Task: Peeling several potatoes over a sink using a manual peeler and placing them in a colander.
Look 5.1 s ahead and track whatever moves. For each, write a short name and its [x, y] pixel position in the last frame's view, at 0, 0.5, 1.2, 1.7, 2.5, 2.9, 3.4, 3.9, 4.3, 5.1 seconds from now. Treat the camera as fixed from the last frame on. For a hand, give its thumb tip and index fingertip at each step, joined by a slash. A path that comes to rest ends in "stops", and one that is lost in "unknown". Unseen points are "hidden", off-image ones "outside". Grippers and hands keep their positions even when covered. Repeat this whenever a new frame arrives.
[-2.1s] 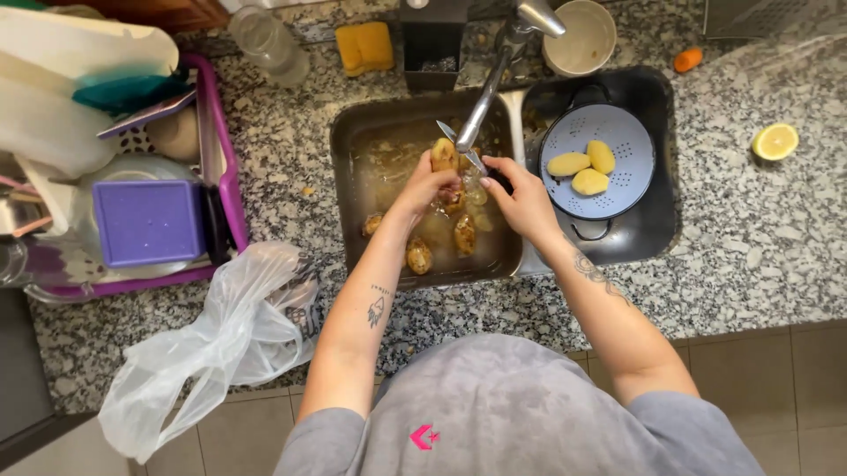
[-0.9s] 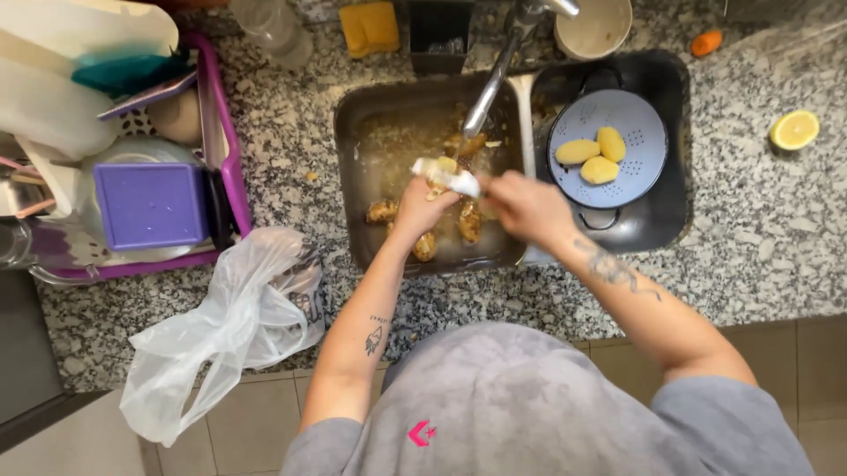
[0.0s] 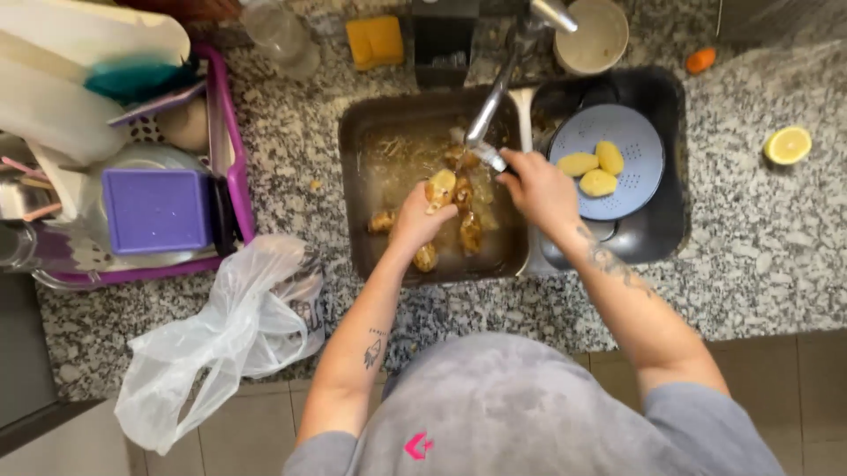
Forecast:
metal peeler with black handle: [494, 159] [513, 143] [499, 157] [456, 195] [462, 199] [458, 204] [438, 187] [438, 165] [489, 154] [462, 151]
oblong potato: [441, 188] [459, 167] [442, 184] [435, 179] [460, 224] [463, 229] [455, 198] [450, 167] [465, 165] [457, 171]
left hand: [462, 212]/[439, 194] [483, 193]/[456, 168] [461, 209]/[441, 185] [451, 205]/[432, 181] [466, 254]/[456, 229] [474, 257]/[460, 229] [477, 216]/[446, 189] [454, 193]/[436, 162] [482, 190]/[466, 151] [449, 175]/[447, 156]
right hand: [499, 179]/[500, 156] [521, 165]/[528, 152] [514, 178]/[519, 166] [473, 215]/[477, 206] [465, 253]/[490, 204] [465, 260]/[491, 212] [461, 216]/[486, 208] [455, 175]/[459, 201] [487, 159]/[491, 182] [445, 193]/[481, 171]

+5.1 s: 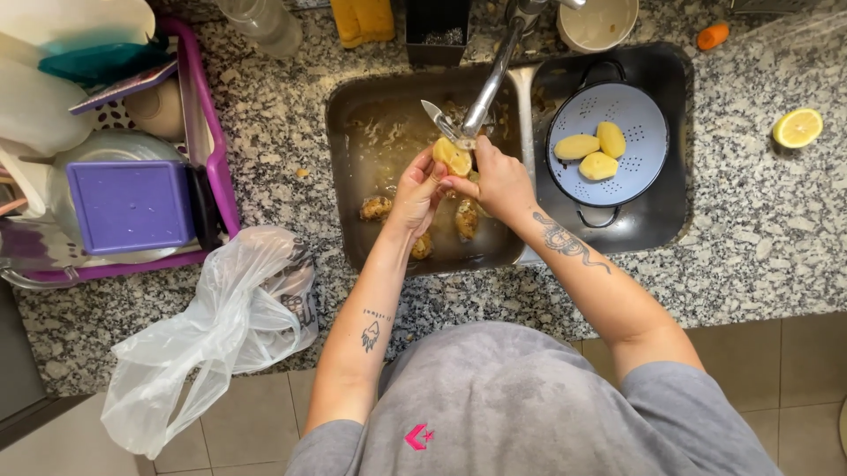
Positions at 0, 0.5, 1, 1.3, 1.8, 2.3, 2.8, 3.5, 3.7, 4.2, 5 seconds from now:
metal peeler with black handle: [458, 136] [434, 143] [458, 132] [453, 137] [451, 145] [439, 156] [473, 153] [458, 151] [457, 149] [455, 160] [484, 160]
left hand: [445, 162]/[443, 141] [436, 154]/[427, 138] [446, 171]/[449, 142] [446, 174]/[451, 150] [448, 174]/[429, 144] [451, 163]/[435, 150] [449, 180]/[433, 141] [457, 164]/[445, 146] [457, 162]/[441, 141] [446, 154]/[432, 133] [435, 165]/[441, 142]
right hand: [441, 182]/[478, 158] [452, 164]/[461, 185] [447, 204]/[485, 171] [442, 205]/[480, 169] [454, 181]/[484, 172] [457, 175]/[481, 183] [456, 195]/[487, 178] [461, 184]/[495, 168] [460, 181]/[493, 169] [458, 177]/[484, 177] [479, 175]/[487, 189]

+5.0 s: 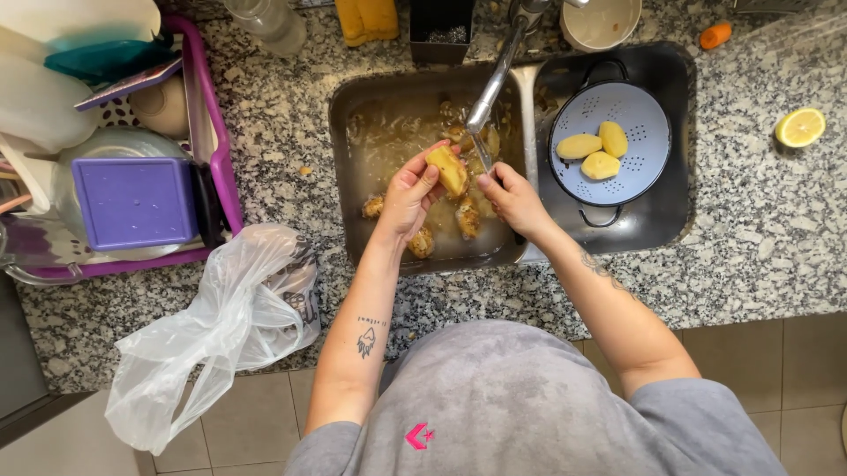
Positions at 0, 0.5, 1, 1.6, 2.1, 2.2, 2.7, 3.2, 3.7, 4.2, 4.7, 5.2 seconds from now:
metal peeler with black handle: [486, 160] [463, 158] [454, 158] [464, 201] [504, 193] [518, 184] [440, 145] [497, 144] [501, 164] [454, 175] [452, 177] [469, 163]
oblong potato: [447, 172] [451, 192] [453, 192] [435, 174] [457, 149] [457, 149] hidden hidden hidden hidden hidden hidden
plump brown potato: [421, 242] [421, 242] [421, 242] [421, 242] [421, 242] [421, 242] [423, 233] [462, 145] [454, 158] [447, 165] [437, 178] [426, 183]
left hand: [437, 165]/[443, 142] [438, 163]/[457, 164] [442, 166]/[451, 171] [412, 148]/[436, 141] [441, 127]/[434, 102] [443, 133]/[430, 112] [428, 246]/[438, 223] [439, 121]/[463, 135] [442, 142]/[459, 154] [457, 199]/[443, 159] [452, 202]/[435, 177] [442, 200]/[421, 168]
right hand: [481, 175]/[488, 189] [443, 219]/[477, 184] [440, 222]/[476, 185] [466, 168]/[459, 210] [509, 160]/[493, 192] [511, 163]/[508, 184] [447, 169]/[439, 135] [491, 167]/[500, 136] [499, 189]/[511, 166] [472, 194]/[467, 171] [479, 197]/[469, 176] [481, 184]/[486, 175]

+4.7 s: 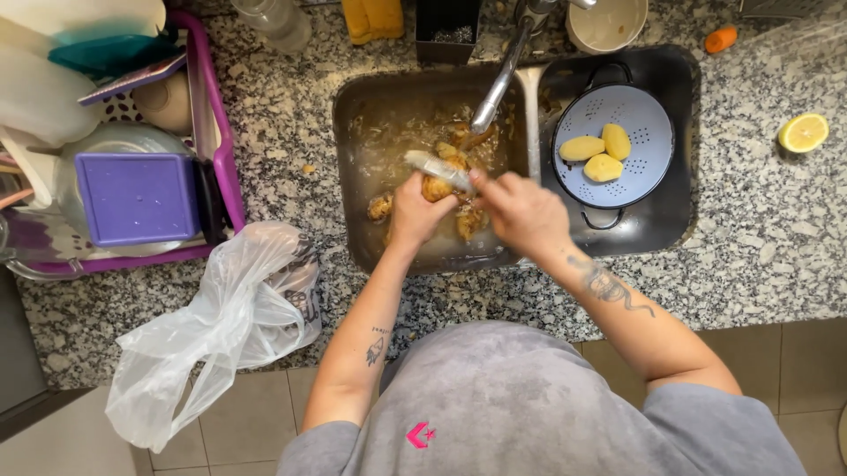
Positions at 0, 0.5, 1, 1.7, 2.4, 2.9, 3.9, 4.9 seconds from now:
metal peeler with black handle: [457, 177] [474, 164] [495, 150] [472, 163] [511, 140] [496, 149] [499, 143] [463, 188]
left hand: [456, 202]/[439, 177] [445, 201]/[425, 168] [446, 201]/[424, 171] [473, 198]/[441, 155] [457, 207]/[438, 175] [453, 206]/[440, 171] [470, 211]/[448, 182] [468, 198]/[442, 174]
right hand: [483, 198]/[473, 177] [485, 185]/[490, 176] [511, 173]/[513, 159] [488, 187]/[485, 171] [525, 166]/[522, 147] [513, 170]/[509, 154] [516, 164]/[514, 150] [487, 203]/[486, 195]

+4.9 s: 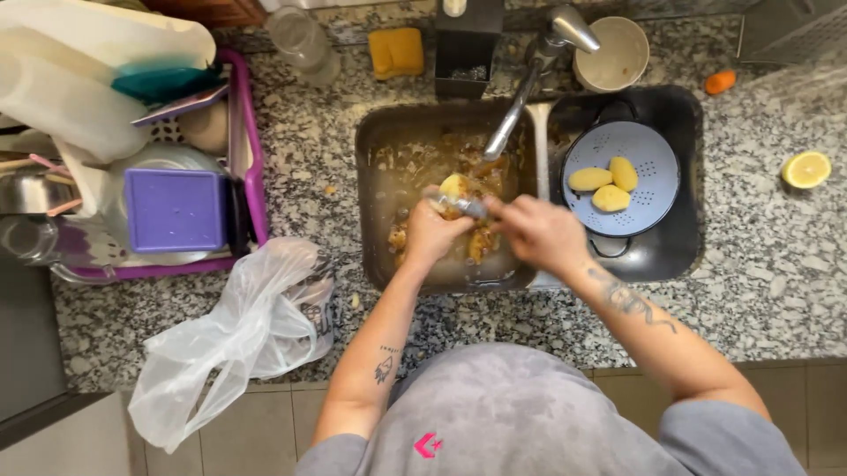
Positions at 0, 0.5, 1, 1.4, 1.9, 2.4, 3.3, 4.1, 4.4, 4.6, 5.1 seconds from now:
metal peeler with black handle: [474, 208] [473, 209] [495, 183] [493, 183] [513, 166] [472, 218] [481, 209] [490, 194] [487, 194] [481, 193] [509, 187]
plump brown potato: [454, 193] [449, 191] [447, 186] [449, 198] [452, 204] [450, 203] [477, 229] [459, 205] [476, 214] [476, 212] [482, 169]
left hand: [479, 218]/[454, 194] [473, 219]/[452, 196] [477, 209]/[444, 173] [467, 223]/[446, 198] [467, 228]/[446, 202] [462, 225]/[447, 196] [478, 257]/[476, 229] [468, 222]/[457, 188] [481, 228]/[468, 201] [479, 224]/[467, 200] [498, 186]/[478, 161]
right hand: [497, 222]/[496, 214] [494, 227]/[495, 214] [509, 207]/[507, 190] [512, 206]/[510, 192] [526, 187]/[528, 174] [493, 238]/[490, 220] [476, 249]/[507, 217] [485, 215]/[495, 218] [463, 239]/[508, 210] [467, 232]/[507, 212] [516, 175]/[504, 197]

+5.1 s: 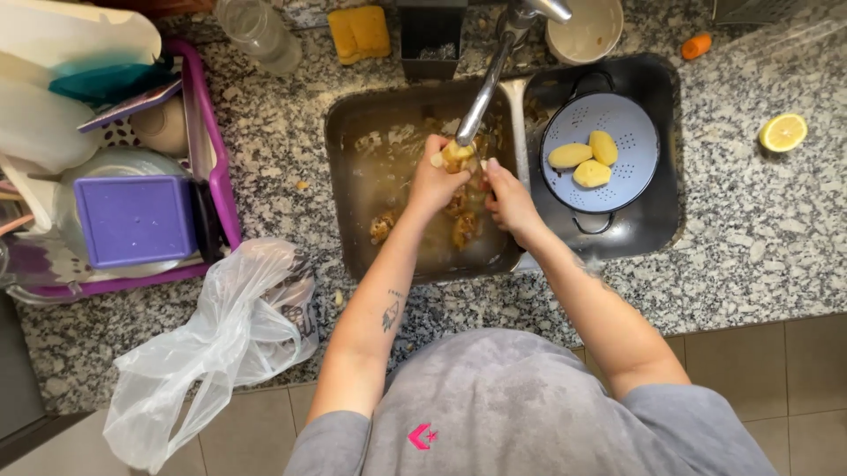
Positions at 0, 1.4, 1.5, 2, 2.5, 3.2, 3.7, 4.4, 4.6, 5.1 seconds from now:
metal peeler with black handle: [486, 172] [539, 163] [537, 165] [654, 162] [510, 238] [488, 252] [633, 196] [645, 148] [650, 126] outside
plump brown potato: [458, 155] [454, 160] [462, 160] [464, 154] [462, 163] [475, 151] [449, 171] [457, 187] [450, 191] [460, 177]
light blue colander with peeled potatoes: [601, 154] [601, 154] [601, 154] [601, 154] [601, 154] [601, 154] [601, 154] [591, 154] [588, 146] [842, 198]
left hand: [476, 172]/[454, 147] [444, 145]/[468, 164] [457, 153]/[453, 142] [455, 139]/[478, 150] [455, 185]/[455, 152] [503, 153]/[486, 139] [473, 172]/[462, 165] [479, 192]/[471, 179] [472, 196]/[466, 181] [474, 152]/[469, 164]
right hand: [491, 159]/[482, 182] [538, 180]/[544, 158] [544, 185]/[549, 165] [659, 187]/[671, 168] [512, 255]/[516, 236] [495, 268]/[497, 251] [608, 211]/[621, 213] [638, 182]/[641, 166] [637, 160]/[642, 147] outside

